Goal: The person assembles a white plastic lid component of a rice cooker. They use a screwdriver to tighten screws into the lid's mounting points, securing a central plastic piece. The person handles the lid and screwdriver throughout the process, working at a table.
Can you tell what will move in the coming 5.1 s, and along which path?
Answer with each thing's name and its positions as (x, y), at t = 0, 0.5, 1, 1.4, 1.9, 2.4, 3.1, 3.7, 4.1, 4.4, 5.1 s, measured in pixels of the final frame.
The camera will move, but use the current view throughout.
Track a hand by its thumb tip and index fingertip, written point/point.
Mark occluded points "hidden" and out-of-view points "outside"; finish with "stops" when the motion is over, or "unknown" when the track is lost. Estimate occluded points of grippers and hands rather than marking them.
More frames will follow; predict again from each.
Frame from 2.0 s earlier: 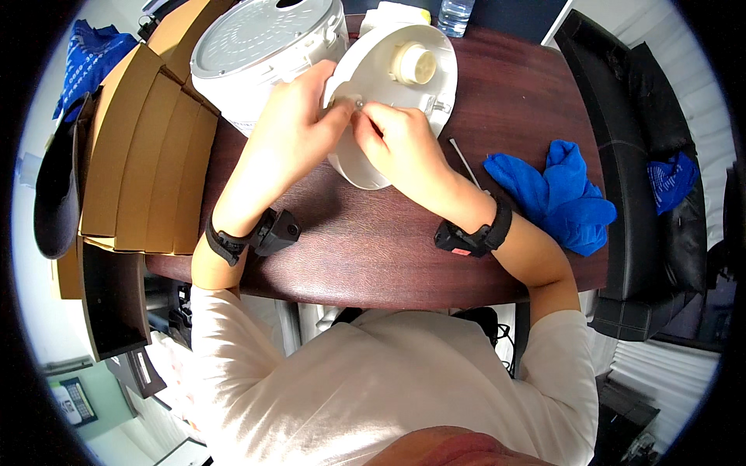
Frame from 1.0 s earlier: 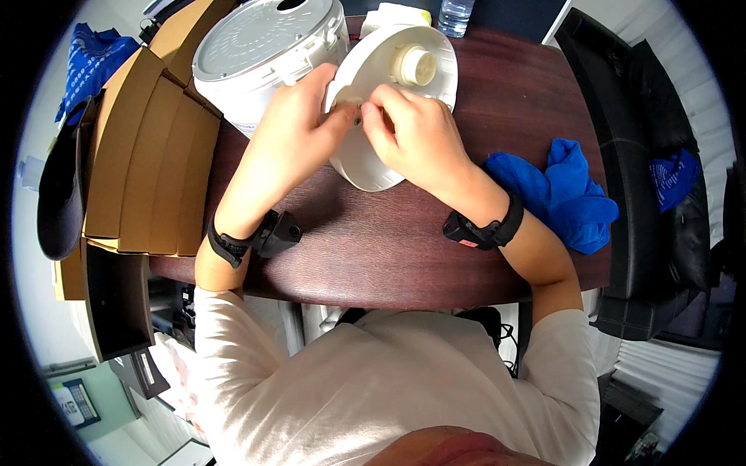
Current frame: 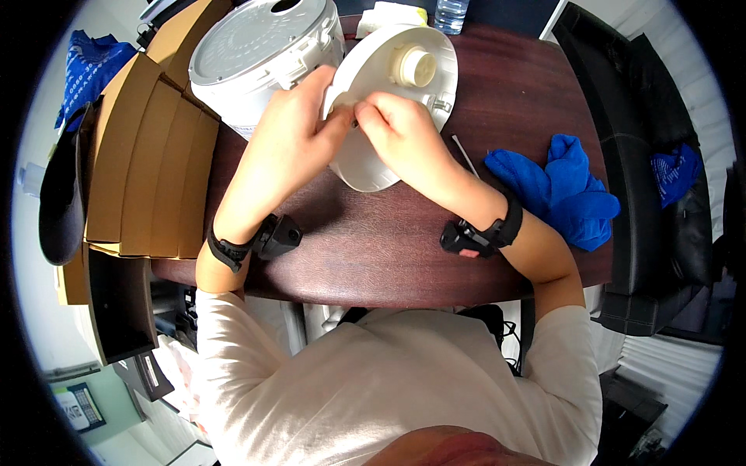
white round rice cooker lid: (390, 105) (381, 107) (368, 111) (363, 115) (358, 117) (357, 117) (349, 149) (360, 195) (356, 190) (364, 195) (384, 152)
screwdriver with grey and white handle: (471, 167) (471, 167) (495, 195) (491, 204) stops
small metal screw: hidden (348, 118) (335, 118) (329, 119) (328, 123) (324, 123) (316, 175) (328, 230) (318, 216) (332, 229) (355, 196)
small metal screw: hidden hidden (448, 108) (448, 108) (450, 107) (415, 118) (399, 128) hidden hidden hidden (441, 131)
left hand: (346, 107)/(338, 94) (338, 104)/(337, 85) (325, 101)/(327, 72) (320, 96)/(318, 76) (323, 99)/(317, 88) (312, 99)/(311, 81) (301, 160)/(302, 140) (301, 220)/(309, 207) (306, 179)/(314, 171) (319, 183)/(330, 166) (331, 150)/(340, 120)
right hand: (356, 110)/(367, 119) (451, 161)/(474, 160) (492, 202)/(508, 197) (493, 173)/(508, 170) (457, 107)/(456, 101) (422, 117)/(428, 110) (400, 126)/(407, 118) (405, 148)/(410, 142) (416, 168)/(422, 160) (429, 178)/(434, 170) (445, 142)/(443, 132)

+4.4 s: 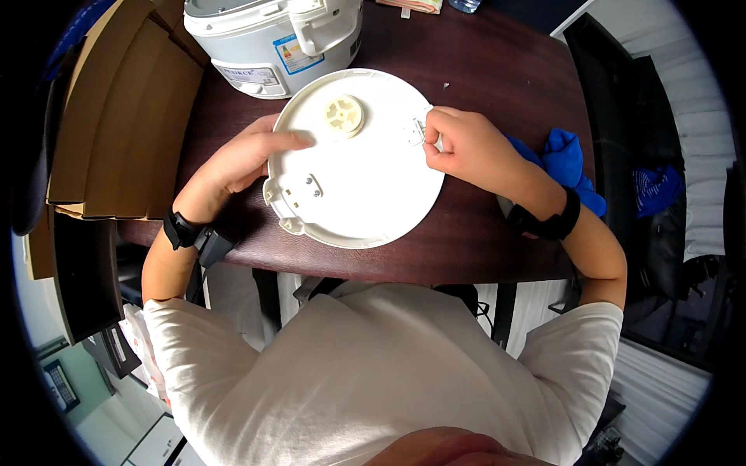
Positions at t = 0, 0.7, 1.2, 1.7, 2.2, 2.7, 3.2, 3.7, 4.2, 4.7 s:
white round rice cooker lid: (356, 158) (387, 114) (404, 102) (415, 101) (417, 101) (414, 100) (413, 100) (414, 99) (419, 102) (419, 102)
small metal screw: (317, 192) (350, 158) (367, 148) stops
small metal screw: hidden (452, 101) (456, 96) (461, 91) (466, 85) (466, 83) (467, 86) hidden hidden hidden
left hand: (309, 140)/(321, 124) (331, 104)/(344, 74) (349, 98)/(355, 71) (357, 99)/(360, 76) (355, 99)/(357, 83) (354, 101)/(359, 76) (354, 96)/(355, 77) (354, 95)/(356, 77) (356, 99)/(358, 80) (355, 101)/(358, 84)
right hand: (428, 148)/(435, 141) (449, 114)/(447, 103) (454, 83)/(463, 77) (465, 72)/(468, 69) (466, 82)/(467, 77) (464, 83)/(468, 80) (462, 82)/(467, 85) (466, 85)/(459, 87) (469, 86)/(463, 91) (469, 90)/(475, 89)

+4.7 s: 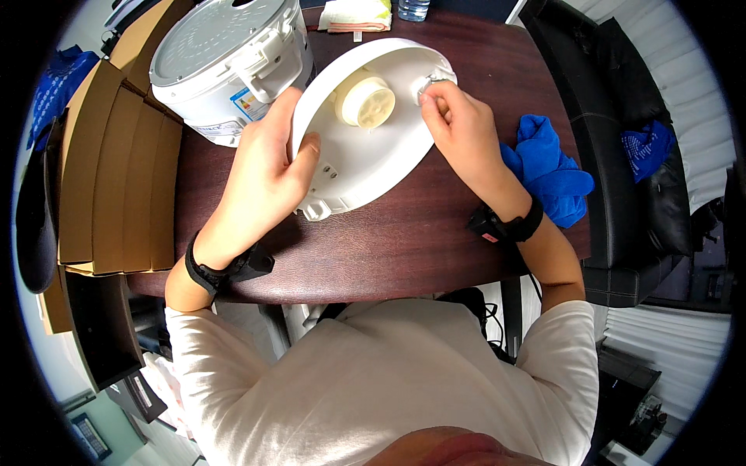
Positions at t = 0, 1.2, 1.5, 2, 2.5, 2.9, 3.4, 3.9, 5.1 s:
right hand: (423, 100)/(430, 98) (427, 97)/(434, 99) (428, 95)/(425, 102) (429, 96)/(426, 107) (428, 95)/(426, 104) (424, 97)/(433, 108) (424, 89)/(425, 122) (422, 100)/(428, 123) (425, 100)/(433, 113)

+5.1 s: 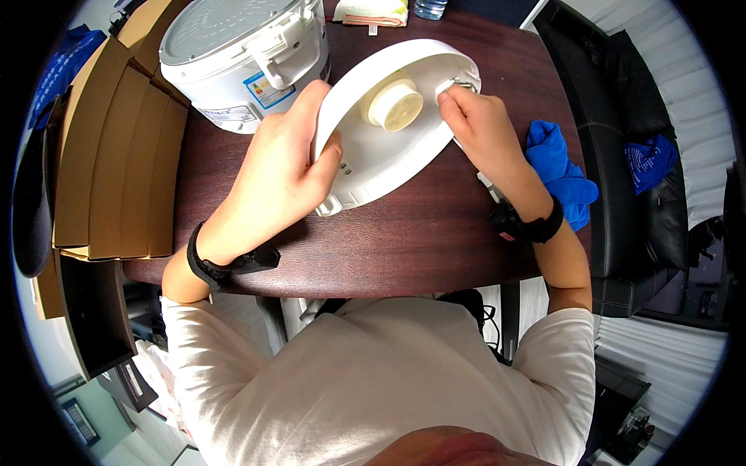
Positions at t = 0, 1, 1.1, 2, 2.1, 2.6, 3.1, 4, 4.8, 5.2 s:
white round rice cooker lid: (390, 125) (392, 126) (391, 126) (390, 126) (389, 126) (391, 125) (385, 125) (323, 189) (351, 175) (366, 164)
small metal screw: (349, 171) (348, 172) (347, 172) (348, 172) (347, 171) (347, 171) (347, 172) (282, 227) (318, 217) (334, 203)
small metal screw: hidden hidden hidden hidden hidden hidden hidden (360, 148) (387, 134) (404, 127)
small metal screw: hidden hidden hidden hidden hidden hidden hidden (419, 96) (421, 97) (414, 138)
left hand: (333, 138)/(332, 119) (333, 141)/(332, 118) (333, 140)/(332, 117) (333, 139)/(329, 117) (332, 138)/(328, 116) (333, 137)/(327, 117) (329, 137)/(325, 117) (265, 180)/(273, 158) (295, 172)/(305, 152) (313, 158)/(322, 138)
right hand: (440, 98)/(447, 112) (443, 95)/(446, 105) (445, 94)/(445, 107) (438, 95)/(447, 107) (438, 91)/(439, 108) (440, 101)/(455, 101) (436, 87)/(436, 100) (446, 119)/(447, 120) (420, 94)/(427, 106) (413, 132)/(419, 142)

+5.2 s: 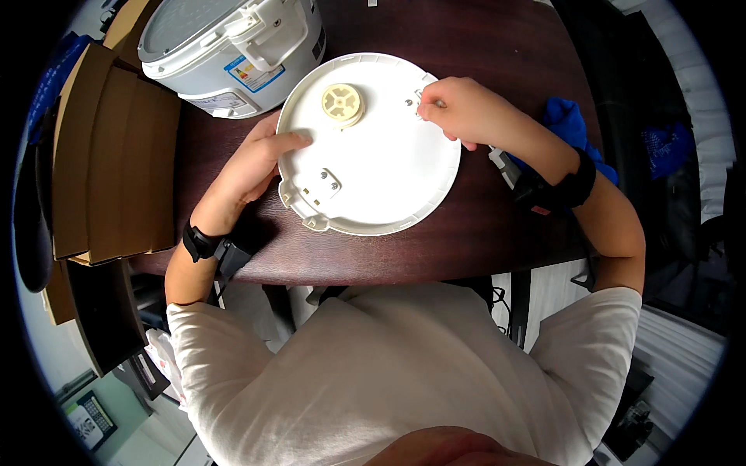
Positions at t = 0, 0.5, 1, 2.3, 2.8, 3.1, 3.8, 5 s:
right hand: (419, 108)/(426, 118) (418, 106)/(432, 113) (415, 102)/(425, 104) (418, 106)/(426, 99) (417, 106)/(417, 97) (414, 104)/(419, 99) (409, 104)/(421, 99) (416, 100)/(431, 98)

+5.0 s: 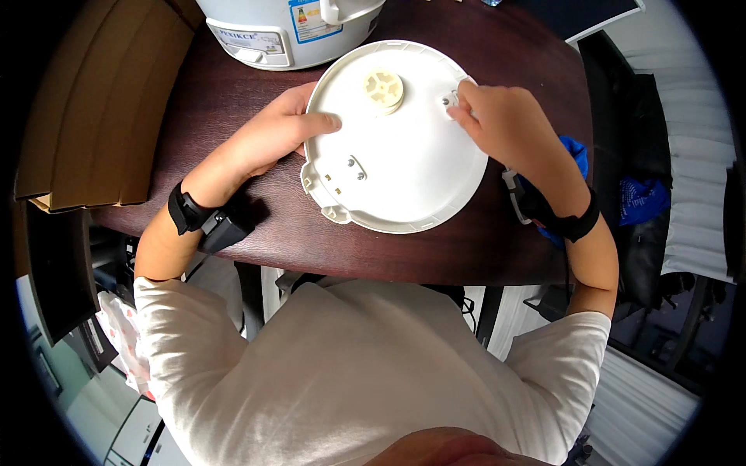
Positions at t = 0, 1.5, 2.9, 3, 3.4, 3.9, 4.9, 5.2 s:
white round rice cooker lid: (395, 136) (398, 140) (425, 127) (435, 119) (455, 118) (456, 113) stops
screwdriver with grey and white handle: (509, 177) (535, 172) (563, 197) (564, 195) (542, 185) (520, 196) (552, 184) (554, 182)
small metal screw: (360, 175) (357, 175) (374, 168) (381, 159) (405, 149) (410, 145) (397, 137) (402, 141)
small metal screw: (445, 101) (453, 113) (489, 114) (497, 110) (506, 114) stops
small metal screw: hidden (456, 127) (486, 124) (493, 119) (505, 123) stops
left hand: (339, 120)/(352, 96) (353, 116)/(371, 88) (371, 100)/(394, 67) (374, 98)/(397, 66) (388, 99)/(450, 33) (385, 106)/(450, 31) (368, 96)/(441, 29) (375, 99)/(446, 31)
right hand: (453, 104)/(466, 107) (524, 179)/(515, 157) (534, 192)/(523, 185) (532, 190)/(520, 185) (513, 177)/(510, 189) (504, 176)/(475, 199) (519, 183)/(529, 183) (520, 180)/(532, 177)

